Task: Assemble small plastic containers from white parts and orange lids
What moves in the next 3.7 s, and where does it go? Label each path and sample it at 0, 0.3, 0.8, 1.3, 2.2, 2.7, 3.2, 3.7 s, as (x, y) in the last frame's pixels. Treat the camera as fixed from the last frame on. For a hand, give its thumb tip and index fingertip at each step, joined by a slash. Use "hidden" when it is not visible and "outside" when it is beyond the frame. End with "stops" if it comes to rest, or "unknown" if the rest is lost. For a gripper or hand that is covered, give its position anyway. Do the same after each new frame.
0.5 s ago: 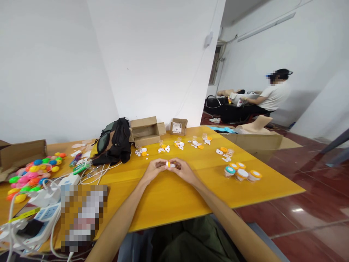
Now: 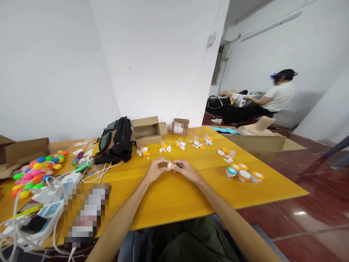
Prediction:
assembled container with white and orange lid: (170, 167) (170, 167) (178, 167) (212, 172) (212, 172) (222, 171) (230, 172) (245, 172)
left hand: (171, 169)/(171, 163) (172, 169)/(172, 164) (170, 171)/(170, 156) (168, 170)/(172, 161) (209, 183)/(204, 171) (217, 178)/(217, 168) (219, 169)/(220, 159) (243, 162)/(242, 152)
right hand: (169, 167)/(168, 168) (170, 166)/(169, 168) (177, 170)/(176, 167) (209, 174)/(206, 169) (226, 173)/(224, 165) (218, 174)/(216, 167) (227, 172)/(225, 169) (241, 174)/(241, 170)

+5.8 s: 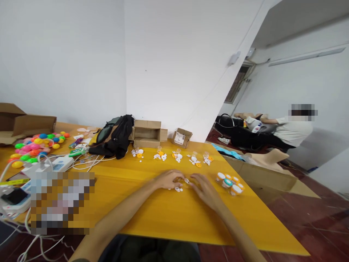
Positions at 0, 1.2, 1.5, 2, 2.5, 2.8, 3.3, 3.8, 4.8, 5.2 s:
clear plastic cup: hidden (164, 175) (164, 175) (164, 176) (166, 175) (178, 169) (178, 171) hidden hidden hidden
large white plastic disc: hidden (157, 176) (157, 175) (158, 176) (158, 176) (158, 175) (158, 173) (158, 166) (163, 177) (163, 185)
small flat white plastic part: (187, 181) (182, 182) (176, 179) (172, 177) stops
small flat white plastic part: (179, 190) (179, 190) (179, 190) (179, 190) (179, 190) (179, 190) (179, 190) (179, 190) (168, 182) (163, 179)
left hand: (182, 186)/(185, 182) (164, 183)/(167, 173) (165, 181)/(168, 175) (157, 178)/(160, 174) (158, 179)/(157, 177) (158, 180)/(158, 175) (158, 177)/(158, 173) (158, 168)/(158, 165) (163, 181)/(163, 177) (163, 189)/(165, 182)
right hand: (191, 182)/(188, 178) (184, 195)/(180, 185) (179, 193)/(174, 182) (175, 188)/(172, 178) (163, 176)/(162, 175) (176, 168)/(176, 169) (178, 171)/(178, 167) (169, 180)/(168, 180) (174, 176)/(169, 178) (173, 181)/(169, 182)

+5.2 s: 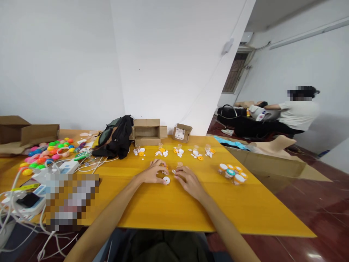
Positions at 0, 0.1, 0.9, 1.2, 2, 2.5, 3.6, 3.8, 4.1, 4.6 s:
large white plastic disc: (166, 180) (166, 180) (159, 178) (156, 180) (166, 182) stops
tiny white plastic pin: (182, 183) (182, 183) (182, 183) (182, 183) hidden hidden (180, 183) (179, 183) (179, 184) (175, 185)
left hand: (167, 184)/(168, 178) (166, 177)/(167, 173) (156, 164)/(159, 166) (156, 163)/(158, 167) (157, 167)/(160, 169) (158, 168)/(157, 169) (164, 183)/(164, 182) (164, 183)/(165, 183) stops
right hand: (176, 176)/(172, 177) (172, 178)/(169, 178) (159, 181)/(158, 177) (155, 183)/(154, 179) (167, 183)/(165, 177) (181, 180)/(177, 181) (181, 183)/(178, 186) (181, 183)/(177, 186) (180, 184)/(177, 187) (178, 184)/(175, 188)

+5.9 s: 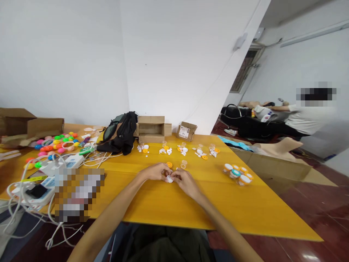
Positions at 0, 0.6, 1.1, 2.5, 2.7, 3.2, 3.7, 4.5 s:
left hand: (168, 183)/(170, 180) (168, 183)/(170, 179) (167, 183)/(169, 178) (161, 168)/(162, 168) (164, 169)/(165, 169) (169, 182)/(172, 177) (170, 184)/(170, 179) (172, 184)/(169, 180)
right hand: (172, 178)/(168, 180) (174, 175)/(170, 178) (184, 173)/(179, 175) (179, 176)/(176, 175) (180, 175)/(176, 174) (182, 176)/(177, 178) (181, 175)/(176, 178) (173, 179)/(172, 182)

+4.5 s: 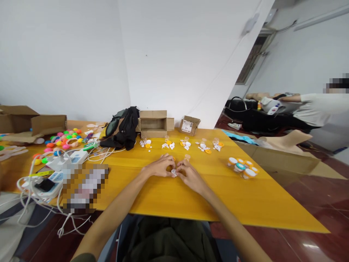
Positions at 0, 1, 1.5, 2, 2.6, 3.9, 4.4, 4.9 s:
small flat white plastic part: hidden hidden hidden hidden hidden (181, 163) (176, 171) hidden
right hand: (176, 173)/(175, 175) (179, 173)/(176, 176) (179, 173)/(176, 175) (178, 172)/(176, 174) (179, 172)/(175, 174) (184, 170)/(178, 171) (178, 169)/(175, 173) (180, 173)/(174, 173)

